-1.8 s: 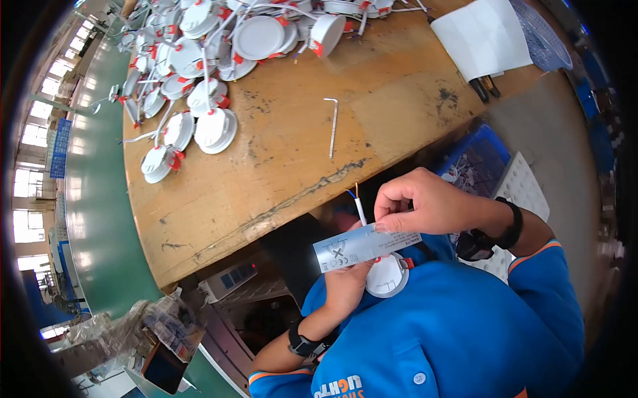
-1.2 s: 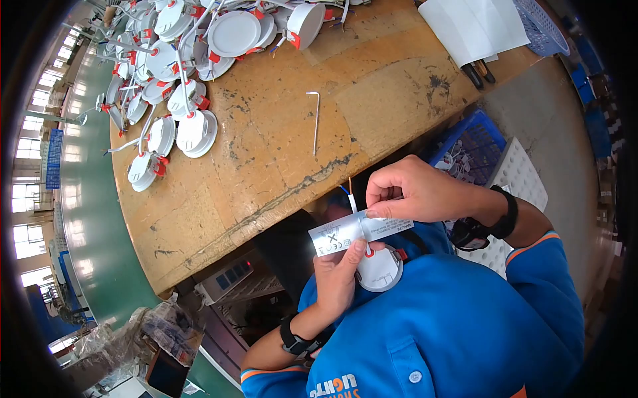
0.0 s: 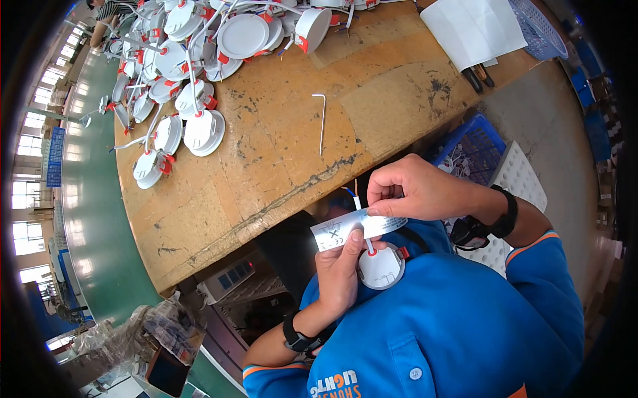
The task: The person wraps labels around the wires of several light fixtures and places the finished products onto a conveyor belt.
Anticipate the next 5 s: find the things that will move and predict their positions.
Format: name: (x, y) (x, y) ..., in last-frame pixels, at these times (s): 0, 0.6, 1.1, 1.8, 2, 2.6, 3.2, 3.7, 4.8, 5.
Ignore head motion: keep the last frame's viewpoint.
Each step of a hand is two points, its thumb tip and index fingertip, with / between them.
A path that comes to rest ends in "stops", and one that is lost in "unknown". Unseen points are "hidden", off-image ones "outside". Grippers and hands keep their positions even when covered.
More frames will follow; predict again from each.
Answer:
white round downlight with red clips and wire: (382, 266) (384, 266) (381, 269) (383, 268) (381, 268) (381, 267) (381, 268) (383, 269) (373, 255) (364, 248)
silver printed label: (362, 227) (363, 227) (364, 236) (365, 234) (364, 233) (364, 230) (363, 230) (365, 228) (388, 211) (353, 193)

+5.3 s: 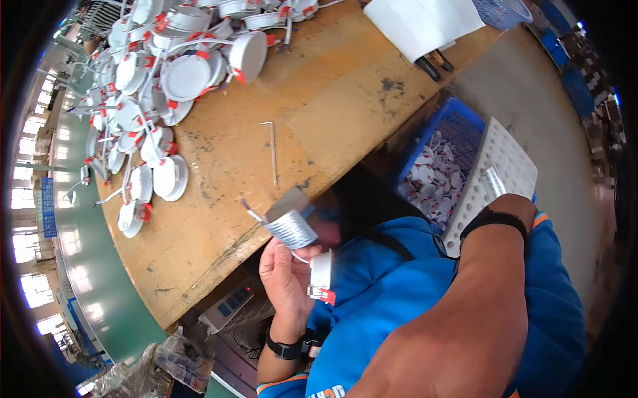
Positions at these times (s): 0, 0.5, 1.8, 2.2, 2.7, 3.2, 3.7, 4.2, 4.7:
right hand: outside (336, 232)/(335, 219) (320, 212)/(324, 216) (322, 211)/(326, 215) (323, 210)/(329, 213) (324, 212)/(329, 213) (323, 210)/(329, 212) (330, 210)/(333, 206) (323, 210)/(319, 191)

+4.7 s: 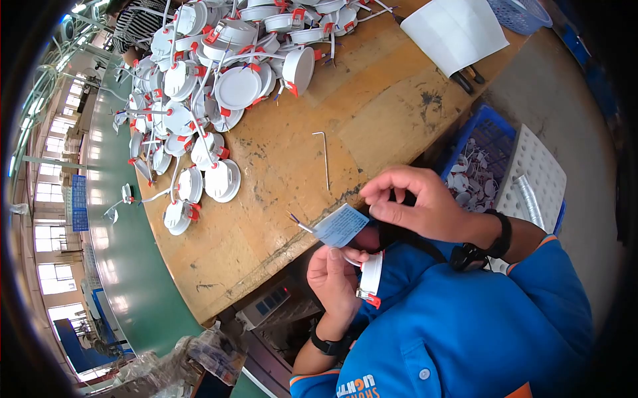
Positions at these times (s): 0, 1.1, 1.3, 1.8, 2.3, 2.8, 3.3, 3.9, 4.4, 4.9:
white round downlight with red clips and wire: (371, 277) (340, 276) (339, 276) (240, 215) (244, 224) (219, 259) (198, 294) (192, 291) (188, 281) (197, 274)
silver printed label: (340, 226) (300, 194) (301, 193) (274, 196) (281, 215) (239, 263) (223, 317) (205, 314) (204, 306) (226, 303)
left hand: (329, 250)/(342, 250) (294, 220)/(321, 221) (287, 223)/(315, 222) (270, 225)/(263, 223) (280, 238)/(274, 237) (251, 284)/(242, 279) (233, 320)/(231, 320) (213, 315)/(211, 315) (207, 308)/(210, 312) (223, 303)/(225, 308)
right hand: (374, 214)/(370, 197) (317, 218)/(321, 200) (316, 217)/(315, 201) (311, 186)/(311, 181) (304, 219)/(299, 201) (249, 267)/(250, 261) (226, 318)/(222, 314) (210, 314)/(207, 314) (203, 308)/(206, 292) (215, 290)/(223, 287)

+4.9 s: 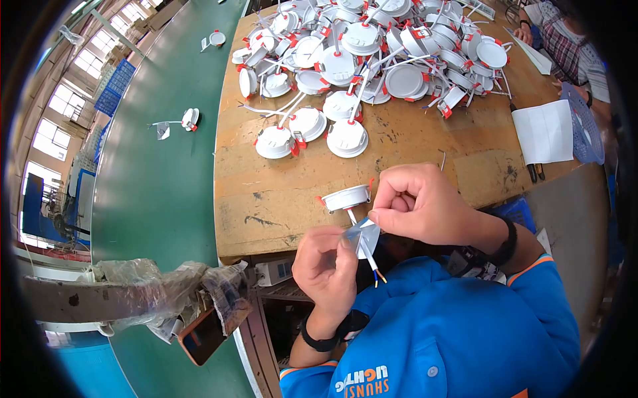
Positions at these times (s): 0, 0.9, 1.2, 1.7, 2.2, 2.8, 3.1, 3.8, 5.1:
white round downlight with red clips and wire: (346, 198) (369, 196) (374, 196) (397, 204) (441, 232) (427, 236) (424, 240) (422, 263) (416, 271)
silver printed label: (363, 237) (320, 210) (325, 199) (401, 170) (426, 204) (412, 178) (409, 184) (417, 210) (410, 228)
left hand: (345, 239)/(344, 244) (304, 225)/(310, 228) (307, 211)/(314, 212) (320, 213)/(326, 224) (419, 212)/(411, 203) (408, 204)/(407, 192) (406, 208)/(405, 194) (407, 234)/(406, 220) (400, 246)/(401, 239)
right hand: (374, 218)/(385, 218) (424, 204)/(409, 178) (379, 214)/(367, 176) (398, 160)/(413, 156) (445, 186)/(451, 178) (458, 187)/(453, 173) (451, 186)/(449, 175) (443, 218)/(441, 217) (431, 227)/(431, 230)

